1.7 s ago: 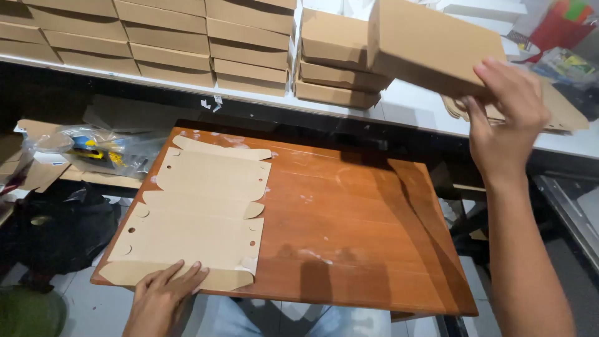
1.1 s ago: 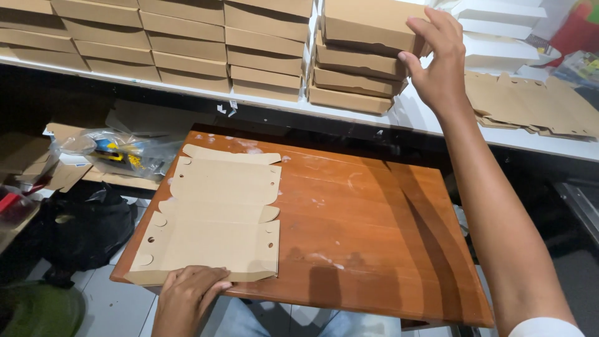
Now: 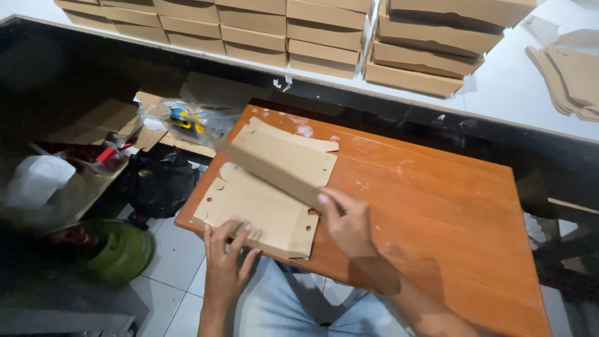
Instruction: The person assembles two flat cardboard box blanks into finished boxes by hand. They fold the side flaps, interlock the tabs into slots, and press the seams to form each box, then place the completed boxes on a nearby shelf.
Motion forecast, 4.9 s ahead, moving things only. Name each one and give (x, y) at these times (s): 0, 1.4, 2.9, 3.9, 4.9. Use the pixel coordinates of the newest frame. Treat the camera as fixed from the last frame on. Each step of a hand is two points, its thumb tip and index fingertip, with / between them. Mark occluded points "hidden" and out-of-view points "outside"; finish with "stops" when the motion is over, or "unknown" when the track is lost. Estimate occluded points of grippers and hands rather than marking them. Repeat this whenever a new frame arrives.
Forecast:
brown die-cut cardboard box blank: (279, 173) (390, 219) (384, 232) (384, 218) (383, 217)
left hand: (255, 248)/(251, 228) (357, 253)/(363, 236) (344, 299)/(362, 262) (376, 239)/(371, 210) (377, 246)/(368, 214)
right hand: (322, 197)/(317, 192) (380, 295)/(375, 266) (401, 307)/(400, 290) (399, 218)/(389, 211) (372, 218)/(382, 191)

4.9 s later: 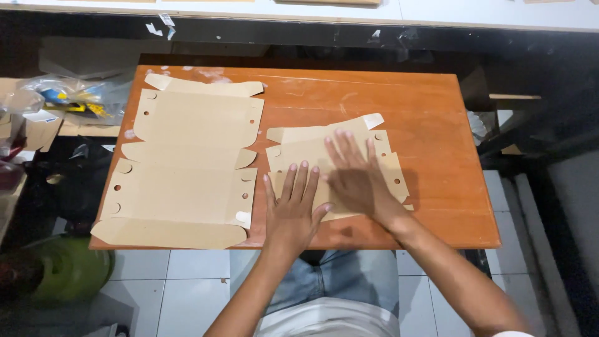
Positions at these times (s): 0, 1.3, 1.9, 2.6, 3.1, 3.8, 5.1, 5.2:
brown die-cut cardboard box blank: (332, 170) (357, 209) (356, 218) (355, 219) (365, 225) (363, 236) (348, 238) (349, 238)
left hand: (331, 204)/(316, 171) (342, 306)/(354, 296) (333, 180)/(320, 147) (306, 155)/(309, 149) (312, 171)/(309, 166) (302, 230)/(328, 198) (343, 231)/(330, 190) (346, 235)/(331, 189)
right hand: (321, 174)/(327, 140) (351, 127)/(344, 124) (340, 147)/(338, 148) (349, 148)/(352, 142) (352, 161)/(352, 140) (390, 210)/(387, 207) (341, 229)/(346, 188) (354, 222)/(364, 183)

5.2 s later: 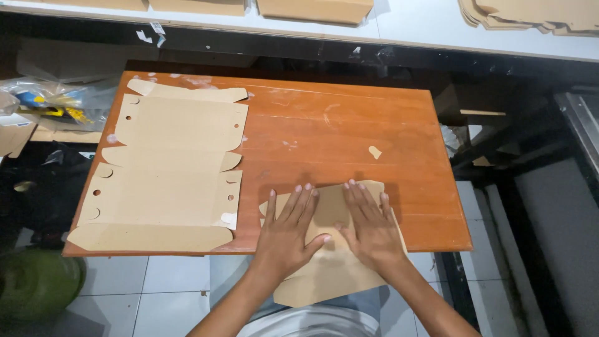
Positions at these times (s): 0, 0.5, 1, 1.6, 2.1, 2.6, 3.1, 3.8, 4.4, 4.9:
brown die-cut cardboard box blank: (332, 240) (329, 239) (338, 238) (329, 204) (324, 205) (308, 204) (315, 193) (323, 188) stops
small torn cardboard scrap: (374, 152) (374, 152) (374, 152) (374, 152) (374, 152) (375, 149) (395, 161) stops
left hand: (330, 236)/(316, 191) (324, 245)/(308, 194) (316, 262)/(307, 197) (286, 167)/(290, 162) (268, 275)/(259, 250) (256, 260)/(244, 243) (276, 261)/(245, 211) (278, 246)/(267, 218) (292, 255)/(277, 239) (297, 253)/(284, 241)
right hand: (337, 225)/(347, 187) (325, 230)/(328, 191) (373, 207)/(371, 175) (411, 194)/(405, 194) (410, 234)/(406, 227) (370, 154)/(378, 145) (402, 178)/(406, 165) (306, 262)/(305, 249) (312, 250)/(302, 241) (308, 261)/(301, 236)

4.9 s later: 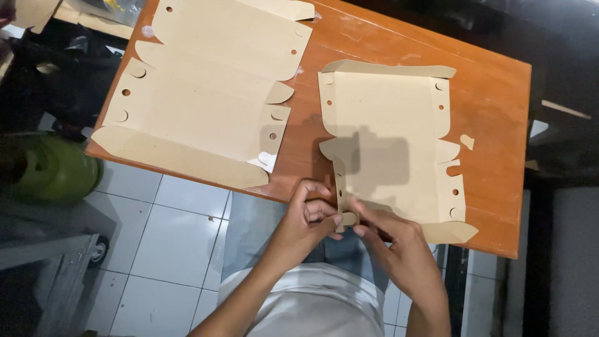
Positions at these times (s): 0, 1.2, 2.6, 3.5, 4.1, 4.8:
brown die-cut cardboard box blank: (391, 152) (390, 152) (389, 141) (375, 140) (367, 145) (369, 141)
left hand: (341, 217)/(327, 200) (352, 215)/(338, 210) (391, 241)/(386, 249) (402, 244)/(415, 227) (308, 164)/(306, 141) (316, 163)/(310, 144)
right hand: (355, 230)/(350, 200) (343, 225)/(344, 199) (381, 241)/(369, 242) (386, 227)/(397, 223) (392, 201)/(399, 190) (407, 180)/(414, 143)

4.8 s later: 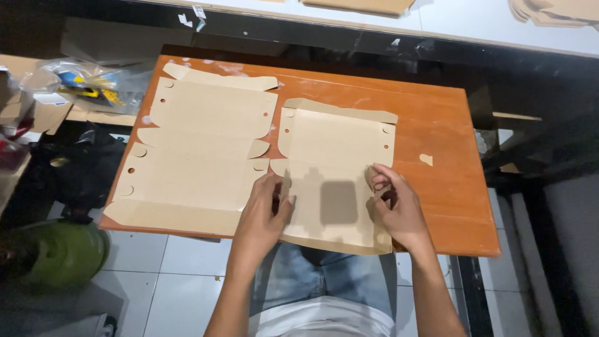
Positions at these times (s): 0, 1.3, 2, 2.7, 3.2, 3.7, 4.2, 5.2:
brown die-cut cardboard box blank: (335, 173) (349, 178) (364, 192) (363, 213) (363, 203) (360, 212) (363, 214) (360, 209)
left hand: (290, 198)/(285, 184) (284, 209)/(298, 167) (289, 194)/(294, 189) (289, 196)/(300, 194) (297, 208)/(300, 211) (293, 209)/(291, 216) (294, 210)/(287, 218) (301, 214)/(294, 218)
right hand: (378, 200)/(376, 168) (317, 188)/(310, 163) (299, 208)/(294, 201) (304, 212)/(303, 190) (314, 211)/(318, 195) (310, 202)/(307, 209) (309, 207)/(307, 207) (317, 207)/(317, 203)

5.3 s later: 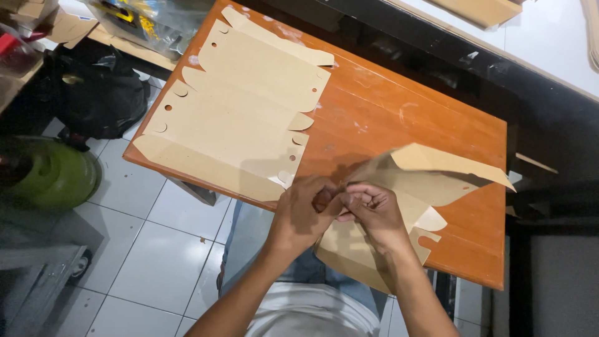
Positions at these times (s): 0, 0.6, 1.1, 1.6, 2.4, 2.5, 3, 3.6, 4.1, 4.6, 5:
brown die-cut cardboard box blank: (395, 211) (378, 219) (371, 198) (362, 191) (345, 215) (345, 216) (366, 200) (360, 195) (365, 198) (365, 196) (354, 194)
left hand: (343, 197)/(337, 200) (338, 184)/(311, 187) (434, 231)/(411, 229) (401, 206)/(394, 212) (390, 237)/(389, 214) (393, 239)/(391, 220) (453, 245)/(425, 219) (422, 216)/(412, 234) (429, 222)/(413, 241) (417, 219)/(416, 229) (390, 215)/(388, 234)
right hand: (345, 197)/(345, 192) (421, 235)/(421, 246) (412, 247)/(428, 224) (398, 254)/(408, 226) (418, 248)/(422, 221) (411, 233)/(435, 216) (438, 212)/(446, 194) (456, 221)/(439, 209) (445, 232)/(432, 222) (436, 233)/(433, 227) (428, 234)/(430, 226)

